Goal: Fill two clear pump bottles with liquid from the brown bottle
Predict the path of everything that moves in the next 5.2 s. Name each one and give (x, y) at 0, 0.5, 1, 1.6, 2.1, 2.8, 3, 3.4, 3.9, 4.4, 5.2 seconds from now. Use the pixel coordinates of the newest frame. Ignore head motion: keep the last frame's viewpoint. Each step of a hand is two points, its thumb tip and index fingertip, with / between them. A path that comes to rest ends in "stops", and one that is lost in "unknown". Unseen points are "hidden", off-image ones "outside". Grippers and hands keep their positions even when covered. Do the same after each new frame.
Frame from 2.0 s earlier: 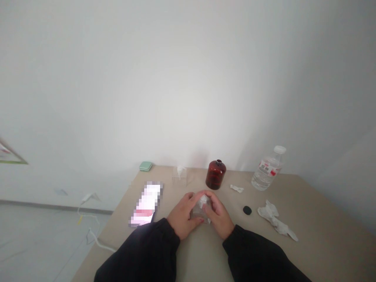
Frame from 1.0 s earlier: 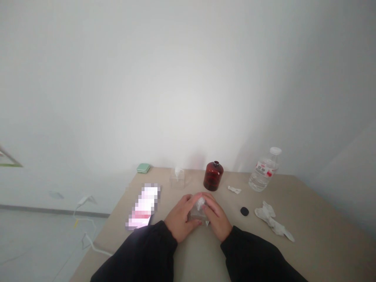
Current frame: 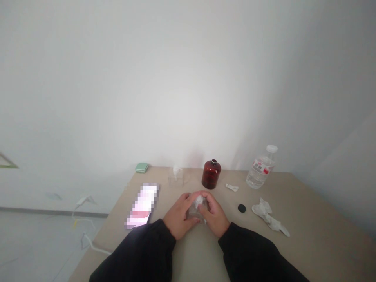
clear square pump bottle with white label: (197, 209) (197, 211) (197, 211) (196, 210) (197, 211) (196, 211) (196, 211) (197, 211) (196, 211) (201, 212) (197, 176)
left hand: (196, 221)/(201, 193) (198, 221)/(200, 193) (197, 221)/(200, 192) (196, 221)/(199, 191) (197, 222)/(200, 194) (198, 221)/(201, 193) (197, 221)/(200, 194) (197, 221)/(201, 193) (199, 222)/(200, 194) (200, 228)/(188, 185) (182, 198)/(184, 194)
right hand: (198, 203)/(196, 195) (200, 202)/(195, 195) (200, 202)/(194, 195) (198, 202)/(192, 194) (197, 204)/(193, 198) (196, 203)/(191, 199) (196, 203)/(192, 198) (197, 204)/(191, 197) (197, 204)/(192, 198) (201, 208)/(198, 204) (193, 162)/(197, 164)

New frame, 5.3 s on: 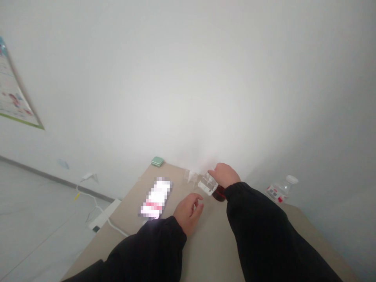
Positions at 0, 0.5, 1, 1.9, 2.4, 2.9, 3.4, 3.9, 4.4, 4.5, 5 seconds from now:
clear square pump bottle: (190, 178) (190, 178) (190, 178) (190, 174) (212, 215) (210, 223) (208, 226) stops
left hand: (200, 204)/(202, 201) (200, 207)/(203, 202) (200, 207)/(204, 204) (205, 214)/(200, 223) (217, 228)/(210, 205) (216, 240)/(216, 208) (218, 246)/(220, 209) (220, 244)/(223, 218) stops
right hand: (211, 170)/(214, 173) (204, 171)/(208, 174) (205, 170)/(211, 173) (192, 161)/(193, 164) (210, 207)/(210, 206) (212, 220)/(213, 206) (209, 223)/(209, 215) (212, 222)/(206, 212) (216, 221)/(208, 212) (215, 224)/(208, 212) (214, 224)/(207, 213)

